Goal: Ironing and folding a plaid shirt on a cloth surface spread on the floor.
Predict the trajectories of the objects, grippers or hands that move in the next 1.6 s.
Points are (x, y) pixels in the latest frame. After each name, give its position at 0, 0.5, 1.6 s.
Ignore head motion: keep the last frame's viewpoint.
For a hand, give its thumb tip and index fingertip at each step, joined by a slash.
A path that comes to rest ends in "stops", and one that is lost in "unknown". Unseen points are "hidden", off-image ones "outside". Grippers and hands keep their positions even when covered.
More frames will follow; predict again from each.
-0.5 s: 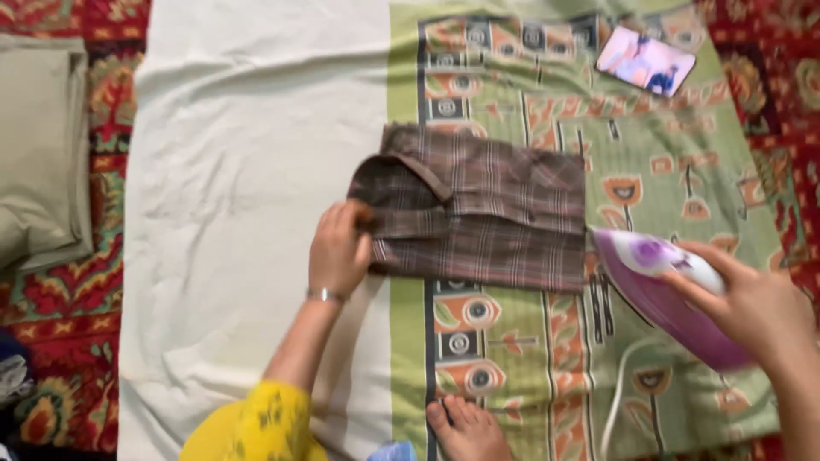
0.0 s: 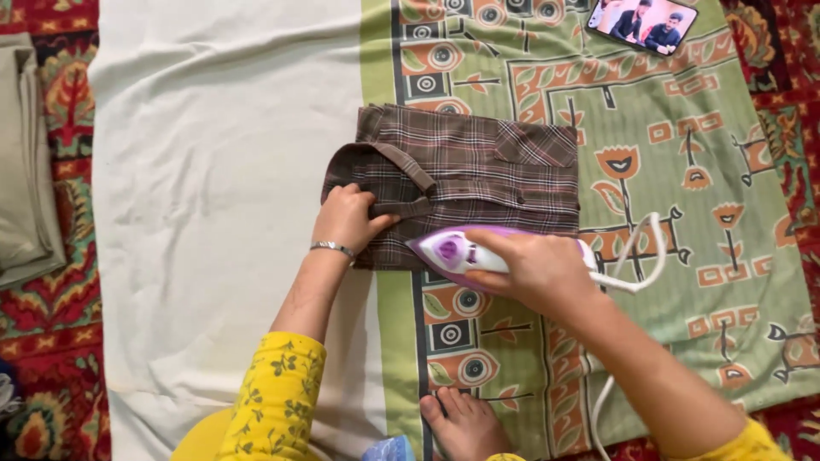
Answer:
purple and white iron: (500, 259) (556, 179) (692, 160)
left hand: (394, 223)/(372, 213) (368, 236)/(368, 216) (438, 299)/(431, 274)
right hand: (471, 279)/(476, 232) (447, 441)/(439, 418) (607, 183)/(625, 167)

